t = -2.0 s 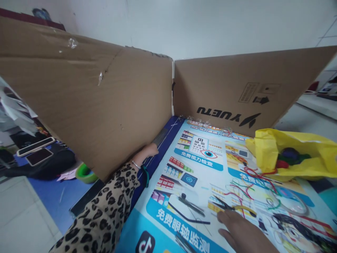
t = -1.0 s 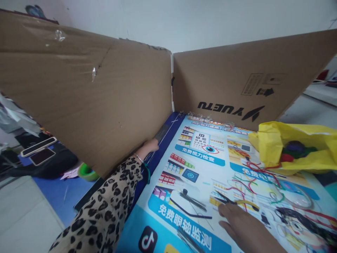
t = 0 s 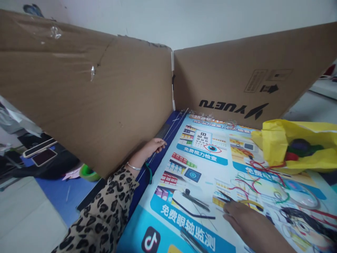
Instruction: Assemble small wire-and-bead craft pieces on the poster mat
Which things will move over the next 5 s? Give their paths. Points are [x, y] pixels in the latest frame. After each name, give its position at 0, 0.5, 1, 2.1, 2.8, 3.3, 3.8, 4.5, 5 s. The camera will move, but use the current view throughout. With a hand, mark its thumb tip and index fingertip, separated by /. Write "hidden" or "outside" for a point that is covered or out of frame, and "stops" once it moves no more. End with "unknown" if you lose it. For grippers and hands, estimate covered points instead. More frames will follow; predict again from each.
thin silver wire strands: [169, 134] [218, 181] [217, 182] [221, 180] [218, 182] [218, 181] [170, 129] [218, 140] [212, 157]
left hand: [165, 143]/[166, 145] [216, 185]/[218, 191] [215, 183]/[218, 188] [162, 147]/[160, 144] [161, 142]/[160, 144] [168, 149]/[167, 150] [172, 144]/[171, 144] [210, 166]/[209, 166] [205, 173]/[209, 170]
right hand: [228, 212]/[226, 217] [220, 173]/[216, 174] [222, 172]/[219, 171] [222, 174]/[217, 174] [218, 175]/[213, 176] [216, 174]/[212, 175] [183, 156]/[183, 159] [209, 159]/[205, 162] [210, 170]/[208, 174]

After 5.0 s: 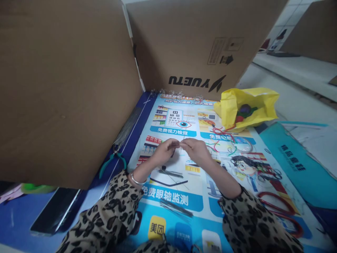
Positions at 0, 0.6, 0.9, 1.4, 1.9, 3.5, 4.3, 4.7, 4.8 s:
red-handled scissors: [271, 207] [271, 207] [271, 207] [271, 207] [271, 207] [271, 207] [262, 204] [256, 196] [254, 192]
thin silver wire strands: [182, 131] [189, 126] [183, 121] [159, 108] [160, 108] [174, 142] [183, 147] [180, 142] [182, 147]
left hand: [177, 148]/[181, 144] [179, 145]/[183, 141] [181, 145]/[182, 143] [169, 134]/[170, 136] [169, 135]/[171, 137] [174, 140]/[173, 142] [180, 146]/[179, 148] stops
right hand: [181, 143]/[179, 148] [184, 147]/[184, 153] [180, 151]/[179, 156] [176, 156]/[176, 161] [174, 156]/[175, 162] [246, 167]/[239, 166] [268, 210]/[260, 194] unknown

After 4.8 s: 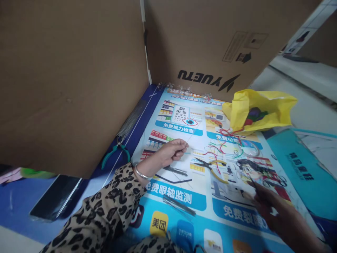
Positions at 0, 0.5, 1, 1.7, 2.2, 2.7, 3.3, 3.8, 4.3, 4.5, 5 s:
red-handled scissors: [262, 198] [215, 177] [216, 176] [213, 181] [212, 179] [210, 176] [205, 170] [207, 169] stops
thin silver wire strands: [191, 145] [197, 139] [191, 128] [196, 157] [196, 159] [193, 162] [191, 161] stops
left hand: [188, 147]/[186, 147] [191, 146]/[190, 149] [183, 144]/[182, 145] [197, 157]/[194, 160] [196, 160]/[193, 163] [193, 161]/[191, 163] [192, 158]/[188, 160] [192, 157]/[187, 159] [190, 159]/[187, 159] stops
right hand: [253, 200]/[248, 184] [203, 170]/[202, 164] [204, 168]/[202, 162] [200, 173]/[198, 170] [199, 174]/[199, 176] [195, 171]/[196, 176] [191, 168]/[197, 174] [191, 169]/[199, 175] unknown

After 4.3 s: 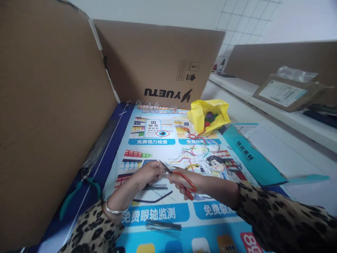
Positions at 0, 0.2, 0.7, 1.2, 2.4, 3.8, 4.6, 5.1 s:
red-handled scissors: [179, 178] [179, 179] [179, 179] [178, 177] [175, 175] [201, 187] [222, 207] [222, 207]
thin silver wire strands: [166, 170] [166, 171] [165, 171] [165, 171] [165, 170] [167, 160] [160, 159] [162, 160]
left hand: [165, 171]/[163, 172] [166, 170]/[164, 172] [165, 171]/[164, 172] [165, 170]/[164, 172] [162, 171]/[162, 174] [158, 158]/[158, 159] [153, 153]/[153, 153] [153, 153]/[153, 154]

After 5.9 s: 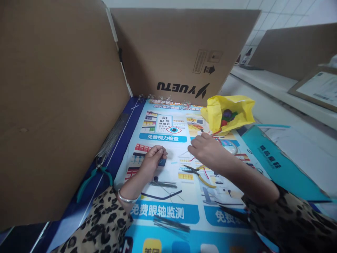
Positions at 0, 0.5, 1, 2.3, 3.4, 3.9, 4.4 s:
thin silver wire strands: [178, 154] [164, 152] [169, 151] [169, 154] [177, 161] [169, 155] [174, 145]
left hand: [165, 150]/[164, 150] [167, 153]/[166, 154] [166, 152]/[167, 156] [170, 157]/[168, 157] [172, 165]/[175, 170] [162, 156]/[163, 158] [165, 148]/[169, 149]
right hand: [193, 151]/[194, 154] [166, 158]/[169, 160] [174, 148]/[177, 143] [170, 150]/[170, 154] [183, 152]/[180, 156] unknown

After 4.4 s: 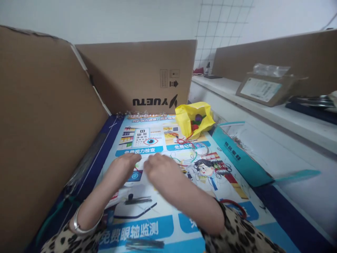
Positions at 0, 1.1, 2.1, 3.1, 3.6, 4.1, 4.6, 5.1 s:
thin silver wire strands: [143, 157] [153, 153] [152, 160] [156, 156] [156, 157] [157, 156] [156, 157] [155, 159]
left hand: [134, 163]/[140, 163] [139, 157]/[142, 156] [149, 154]/[147, 154] [151, 156]/[150, 156] [153, 158]/[152, 157] [153, 157]/[153, 156] [151, 157]/[153, 158] [148, 156]/[149, 159]
right hand: [154, 194]/[147, 186] [166, 157]/[162, 156] [157, 154]/[160, 153] [165, 154]/[165, 153] [167, 150]/[167, 155] stops

